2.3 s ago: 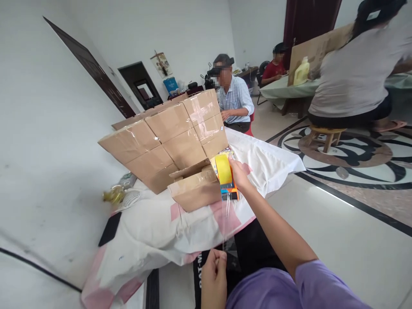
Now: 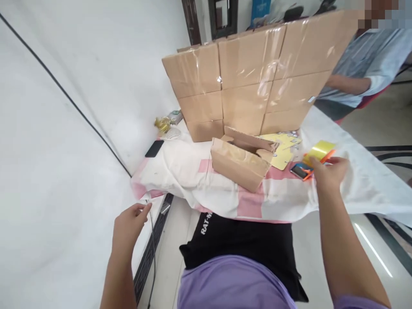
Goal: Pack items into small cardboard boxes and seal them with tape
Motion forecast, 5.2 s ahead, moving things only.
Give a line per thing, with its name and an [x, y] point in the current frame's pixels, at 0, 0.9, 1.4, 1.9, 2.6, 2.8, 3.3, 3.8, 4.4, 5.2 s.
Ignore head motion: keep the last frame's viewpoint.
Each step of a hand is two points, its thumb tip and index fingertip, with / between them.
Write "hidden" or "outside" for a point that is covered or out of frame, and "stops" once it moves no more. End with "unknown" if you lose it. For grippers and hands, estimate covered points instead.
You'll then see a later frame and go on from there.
strip of clear tape: [147, 203] [200, 220] [215, 207] [177, 210] [206, 200] [221, 188] [232, 164] [213, 169] [240, 156] [240, 142]
left hand: [152, 205]/[147, 214] [201, 239]/[202, 236] [204, 227]/[207, 225] [172, 213]/[177, 208] [206, 212]/[208, 207] [216, 199]/[218, 196] [223, 176]/[225, 175] [209, 160]/[212, 163] [229, 172]/[228, 174] [229, 156]/[230, 158]
right hand: [308, 162]/[318, 161] [207, 200]/[201, 199] [227, 197]/[220, 192] [192, 259]/[185, 248] [217, 187]/[199, 182] [224, 175]/[214, 170] [255, 131]/[240, 134] [238, 166]/[214, 180] [270, 121]/[250, 124] [256, 112]/[254, 100]

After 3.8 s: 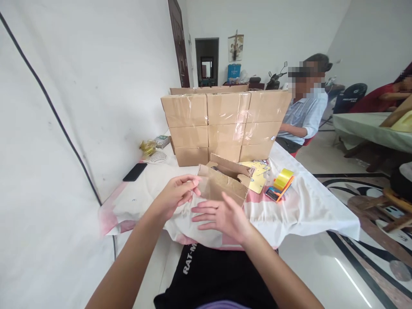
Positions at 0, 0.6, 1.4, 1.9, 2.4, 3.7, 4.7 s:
strip of clear tape: [203, 191] [226, 179] [225, 167] [228, 163] [230, 161] [235, 147] [237, 154]
left hand: [201, 182]/[202, 185] [217, 194]/[216, 196] [217, 179]/[217, 181] [222, 165]/[223, 168] [223, 166]/[224, 167] [238, 142]/[238, 142] [239, 149]/[237, 150]
right hand: [225, 188]/[204, 201] [247, 153]/[233, 154] [237, 144]/[235, 136] [239, 141]/[238, 138] [246, 138]/[244, 138] [232, 171]/[227, 169] [237, 170]/[237, 163]

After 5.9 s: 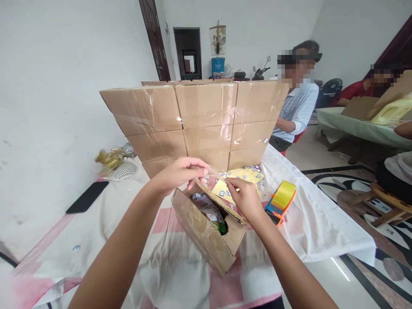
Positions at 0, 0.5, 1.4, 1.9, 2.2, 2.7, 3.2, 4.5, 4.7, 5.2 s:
small cardboard box: [209, 225] [214, 226] [210, 228] [210, 227] [211, 227] [211, 227] [209, 227] [206, 231] [206, 235] [201, 232]
strip of clear tape: [216, 177] [205, 198] [205, 217] [205, 216] [206, 215] [204, 218] [206, 223] [209, 213] [210, 213] [208, 216]
left hand: [209, 173]/[212, 174] [191, 210]/[190, 198] [191, 217]/[182, 217] [191, 222]/[184, 219] [189, 224]/[188, 213] [187, 228]/[182, 221] [185, 229]/[171, 239] [201, 217]/[209, 203] [199, 224]/[209, 212] [193, 237]/[201, 226]
right hand: [228, 183]/[222, 183] [228, 188]/[222, 185] [224, 200]/[219, 199] [226, 203]/[221, 201] [226, 202]/[223, 200] [226, 202]/[223, 200] [226, 201]/[225, 201] [214, 259]/[214, 217] [216, 259]/[213, 216] [220, 249]/[234, 203]

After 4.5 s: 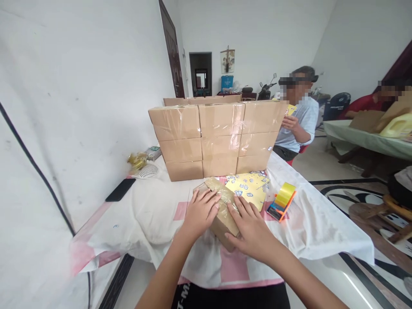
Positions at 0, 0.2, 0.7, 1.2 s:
left hand: [217, 203]/[222, 193] [215, 207]/[222, 200] [211, 216]/[217, 210] [190, 231]/[193, 223]
right hand: [226, 234]/[226, 204] [228, 234]/[226, 203] [231, 228]/[242, 193] [232, 226]/[252, 194]

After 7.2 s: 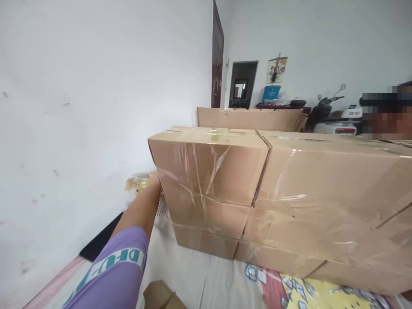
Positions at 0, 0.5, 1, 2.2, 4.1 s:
small cardboard box: [162, 298] [162, 298] [162, 298] outside outside
clear and green plastic packet: hidden [134, 176] hidden outside hidden

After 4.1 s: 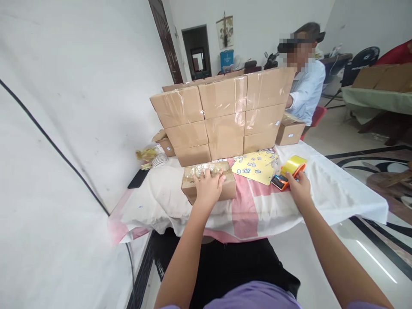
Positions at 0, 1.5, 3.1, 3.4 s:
orange and blue tape dispenser with yellow roll: [289, 173] [288, 178] [262, 182] [277, 192]
left hand: [223, 177]/[222, 171] [206, 187]/[215, 186] [262, 212]/[264, 220] [256, 233]/[258, 241]
right hand: [285, 171]/[287, 172] [281, 173]/[282, 175] [275, 174]/[271, 183] [295, 181]/[283, 181]

